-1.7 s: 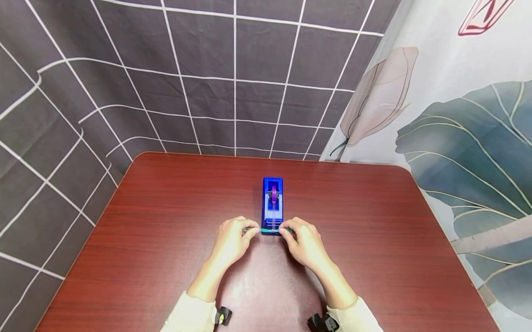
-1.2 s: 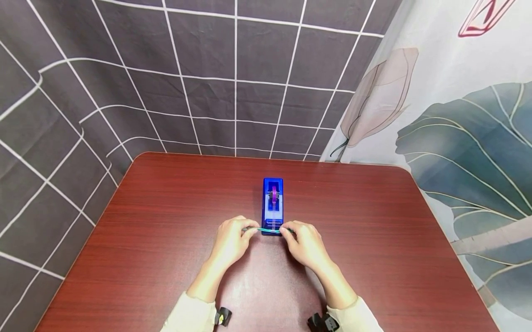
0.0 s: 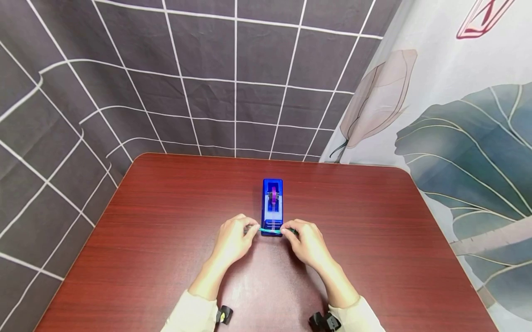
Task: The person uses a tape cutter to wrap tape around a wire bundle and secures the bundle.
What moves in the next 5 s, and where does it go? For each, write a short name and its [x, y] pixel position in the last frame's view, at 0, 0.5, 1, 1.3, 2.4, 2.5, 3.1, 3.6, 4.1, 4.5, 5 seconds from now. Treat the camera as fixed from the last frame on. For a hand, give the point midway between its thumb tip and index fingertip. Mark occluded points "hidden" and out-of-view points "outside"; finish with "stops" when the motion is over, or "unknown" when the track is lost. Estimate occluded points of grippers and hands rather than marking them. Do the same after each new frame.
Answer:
green wire bundle: [273, 231] [273, 229] [273, 227] [272, 227] [272, 230] [272, 231] [272, 241] [272, 247] stops
left hand: [261, 227] [261, 226] [261, 226] [262, 227] [262, 230] [261, 232] [260, 242] [260, 247] [259, 248] [263, 247] [263, 245]
right hand: [285, 232] [285, 231] [284, 231] [284, 231] [283, 234] [282, 236] [282, 245] [282, 253] stops

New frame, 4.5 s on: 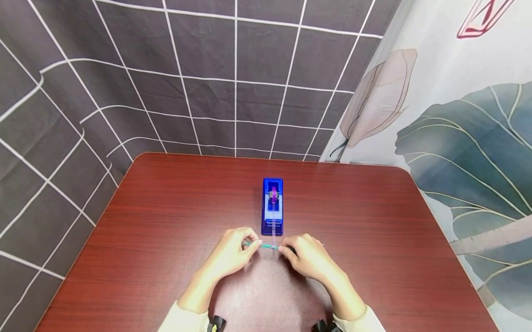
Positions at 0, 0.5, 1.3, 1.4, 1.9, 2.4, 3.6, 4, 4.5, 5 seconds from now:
right hand: [283, 252] [282, 251] [283, 250] [283, 249] [283, 246] [282, 245] stops

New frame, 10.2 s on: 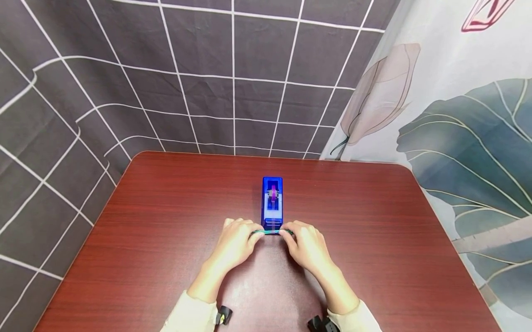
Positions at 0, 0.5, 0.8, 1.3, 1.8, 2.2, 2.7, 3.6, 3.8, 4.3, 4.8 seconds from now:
left hand: [266, 235] [267, 235] [266, 234] [267, 231] [267, 230] [267, 230] [267, 229] [277, 227] stops

